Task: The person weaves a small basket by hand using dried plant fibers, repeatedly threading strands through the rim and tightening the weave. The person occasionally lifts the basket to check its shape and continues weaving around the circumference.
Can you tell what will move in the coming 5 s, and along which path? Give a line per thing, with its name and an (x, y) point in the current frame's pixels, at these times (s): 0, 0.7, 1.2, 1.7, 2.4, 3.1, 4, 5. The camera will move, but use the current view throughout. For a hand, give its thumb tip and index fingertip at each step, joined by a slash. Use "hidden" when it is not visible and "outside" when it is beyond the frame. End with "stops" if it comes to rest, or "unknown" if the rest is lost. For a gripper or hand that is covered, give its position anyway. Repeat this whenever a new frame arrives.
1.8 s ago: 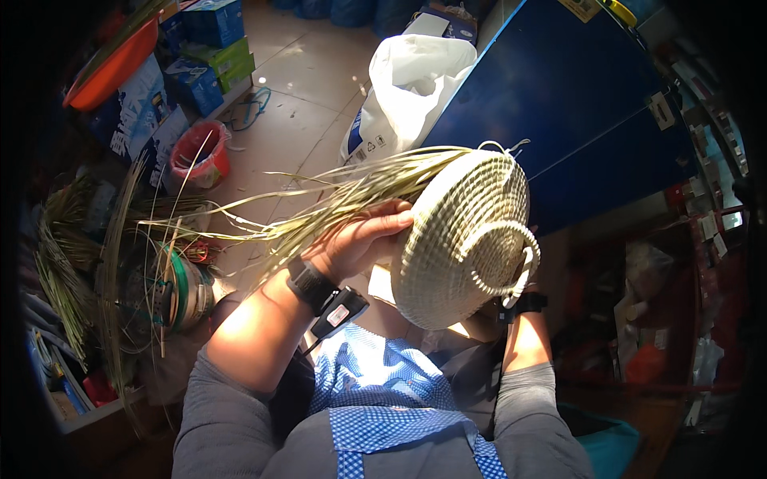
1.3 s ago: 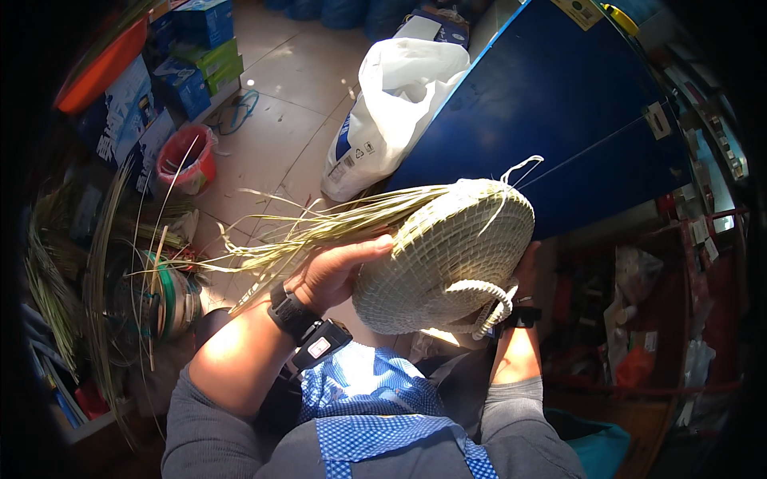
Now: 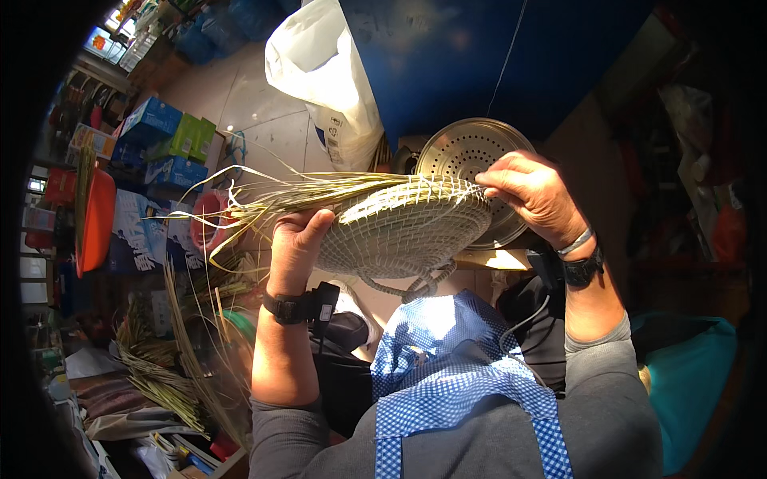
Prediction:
woven straw basket: (405, 230) (435, 222) (425, 146) (463, 149) (423, 123) (382, 159) (446, 226) (465, 457)
needle with white string: (470, 189) hidden hidden hidden hidden (489, 206) hidden hidden
left hand: (327, 212)/(336, 202) (367, 198)/(367, 190) (302, 174)/(333, 174) (345, 191)/(368, 183) (313, 165)/(334, 147) (275, 183)/(307, 166) (358, 289)/(352, 279) (445, 463)/(474, 455)
right hand: (491, 191)/(481, 175) (475, 179)/(472, 184) (544, 119)/(512, 121) (533, 160)/(525, 156) (517, 126)/(496, 126) (517, 125)/(478, 125) (517, 172)/(499, 182) (481, 431)/(466, 414)

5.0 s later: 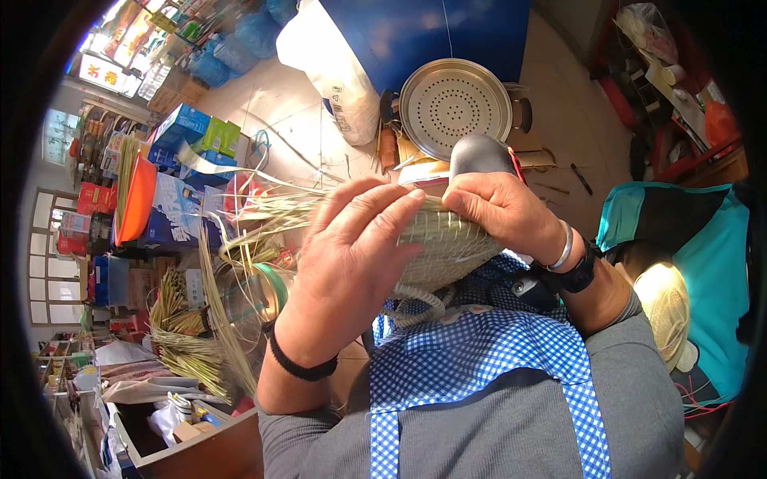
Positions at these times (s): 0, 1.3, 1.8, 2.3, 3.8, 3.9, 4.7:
woven straw basket: (437, 245) (435, 242) (428, 247) (433, 232) (408, 260) stops
needle with white string: hidden hidden hidden (503, 210) (419, 236) stops
left hand: (412, 242)/(422, 187) (430, 215)/(427, 215) (429, 213)/(428, 210) (410, 201)/(420, 201) (406, 238)/(416, 228) stops
right hand: (441, 200)/(435, 211) (464, 213)/(467, 198) (450, 206)/(449, 196) (524, 219)/(519, 207) (441, 229)/(429, 229) (441, 229)/(429, 229) (434, 240)/(430, 233)

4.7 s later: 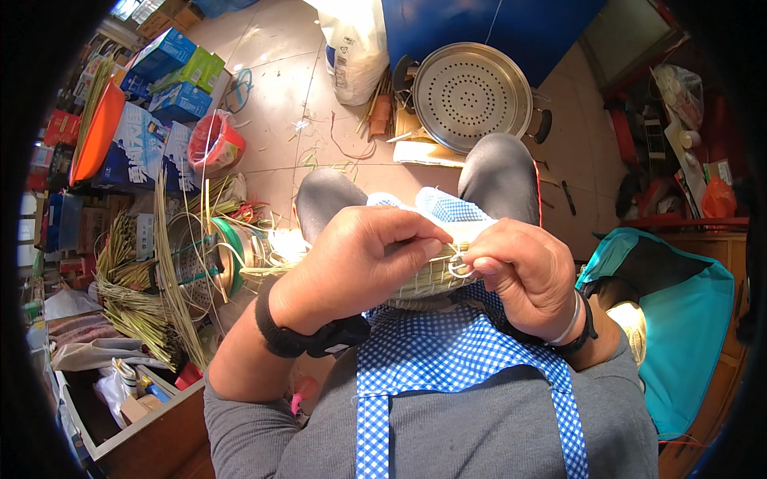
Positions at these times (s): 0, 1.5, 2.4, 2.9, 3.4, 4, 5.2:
woven straw basket: (431, 273) (480, 307) (462, 273) (448, 274) (470, 278) (468, 264) (440, 275)
needle with white string: (458, 260) (445, 173) (466, 209) (410, 173) (529, 221) (554, 112) (476, 254)
left hand: (434, 252)/(442, 240) (455, 308)/(469, 296) (439, 300)/(451, 261) (420, 279)/(423, 262) (457, 261)/(461, 248) (455, 237)/(458, 231) (433, 251)/(436, 245)
right hand: (473, 264)/(472, 256) (464, 183)/(447, 201) (467, 168)/(471, 199) (408, 161)/(409, 183) (552, 202)/(553, 191) (611, 116)/(622, 100) (498, 254)/(484, 252)

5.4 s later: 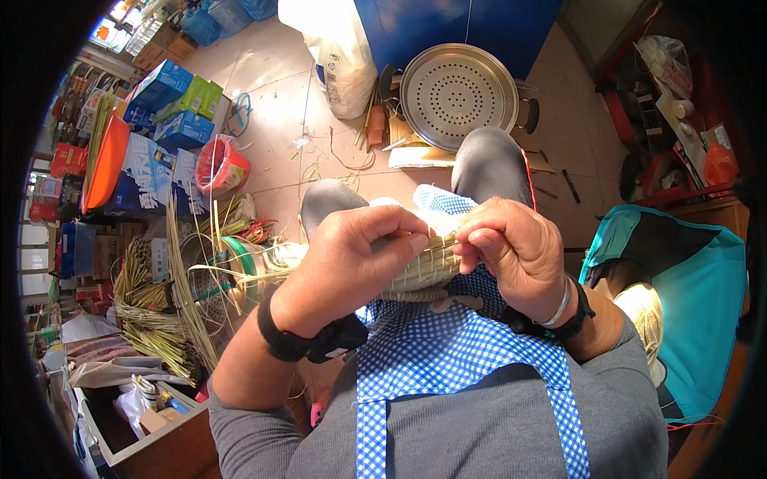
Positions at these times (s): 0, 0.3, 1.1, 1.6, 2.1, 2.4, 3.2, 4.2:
woven straw basket: (425, 266) (427, 278) (406, 260) (453, 267) (445, 260) (440, 264) (439, 198) (405, 176)
needle with white string: (451, 236) (470, 266) (510, 335) (497, 192) (440, 207) (340, 157) (490, 103) (477, 94)
left hand: (417, 242)/(419, 238) (424, 252)/(425, 243) (469, 359)/(478, 341) (423, 260)/(429, 248) (424, 282)/(432, 241) (424, 277)/(425, 249) (324, 227)/(284, 205) (201, 278)/(207, 273)
right hand: (474, 238)/(463, 238) (446, 262)/(444, 248) (455, 327)/(466, 336) (484, 125)/(478, 126) (454, 162)/(447, 202) (350, 160)/(365, 186) (496, 127)/(492, 152) (483, 114)/(469, 128)

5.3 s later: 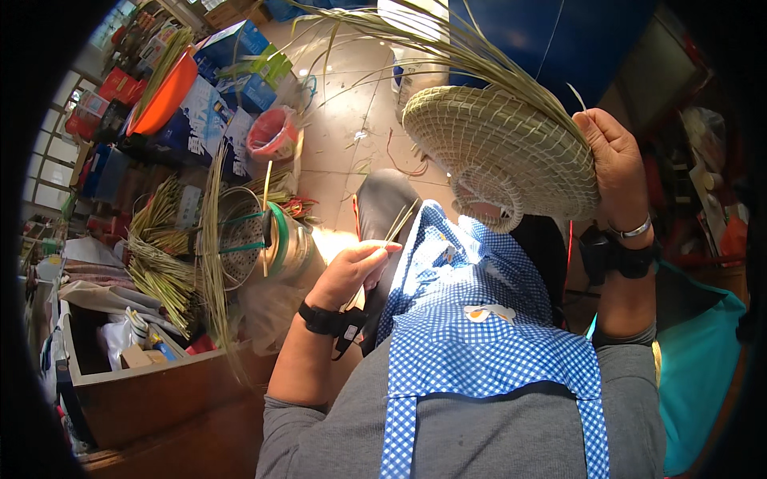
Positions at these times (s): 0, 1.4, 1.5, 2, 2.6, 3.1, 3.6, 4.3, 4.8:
woven straw basket: (503, 153) (466, 231) (466, 231) (467, 236) (476, 234) (489, 233) (496, 244) (484, 241) (494, 236)
needle with white string: (576, 97) (480, 168) (481, 167) (482, 168) (478, 169) (473, 169) (482, 160) (477, 157) (491, 148)
few dried straw strands: (398, 225) (384, 149) (383, 153) (378, 157) hidden hidden hidden hidden hidden
left hand: (387, 252)/(401, 249) (417, 195)/(426, 185) (418, 194)/(428, 184) (408, 209)/(424, 195) (435, 208)/(449, 200) (473, 210)/(481, 194) (502, 213)/(484, 207) (490, 216)/(484, 196) (495, 209)/(489, 200)
right hand: (575, 114)/(559, 127) (493, 182)/(495, 189) (492, 181)/(498, 189) (491, 182)/(497, 192) (490, 180)/(497, 192) (487, 181)/(497, 192) (494, 177)/(500, 185) (495, 177)/(497, 183) (507, 166)/(501, 176)

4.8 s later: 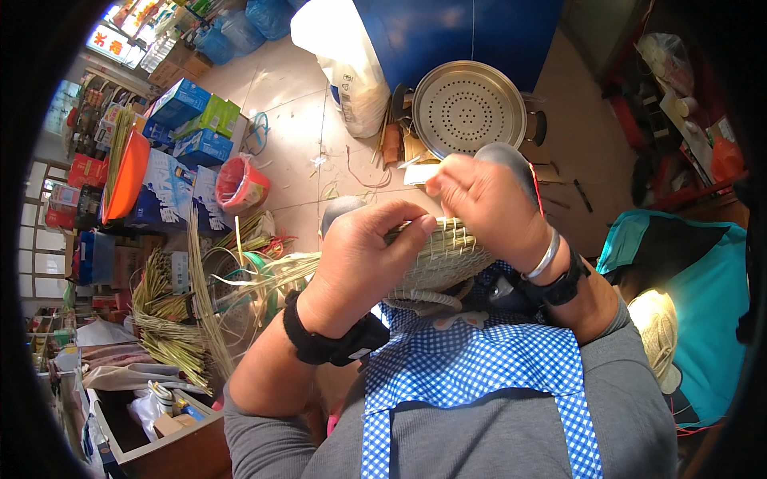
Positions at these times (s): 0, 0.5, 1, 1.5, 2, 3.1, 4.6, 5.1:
woven straw basket: (437, 257) (444, 266) (450, 260) (436, 267) (433, 273) (436, 282) (458, 286) (463, 269)
needle with white string: (413, 164) (362, 163) (465, 210) (468, 249) (470, 245) (445, 252) (479, 210) (455, 213)
left hand: (430, 231)/(424, 221) (431, 248)/(430, 237) (428, 237)/(431, 229) (421, 244)/(424, 237) (425, 246)/(425, 240) (430, 253)/(434, 242) (429, 286)/(436, 273) (427, 258)/(434, 249)
right hand: (434, 179)/(433, 189) (372, 180)/(386, 201) (515, 217)/(498, 204) (473, 266)/(479, 251) (468, 229)/(459, 241) (451, 257)/(452, 249) (458, 128)/(455, 142) (459, 193)/(457, 220)

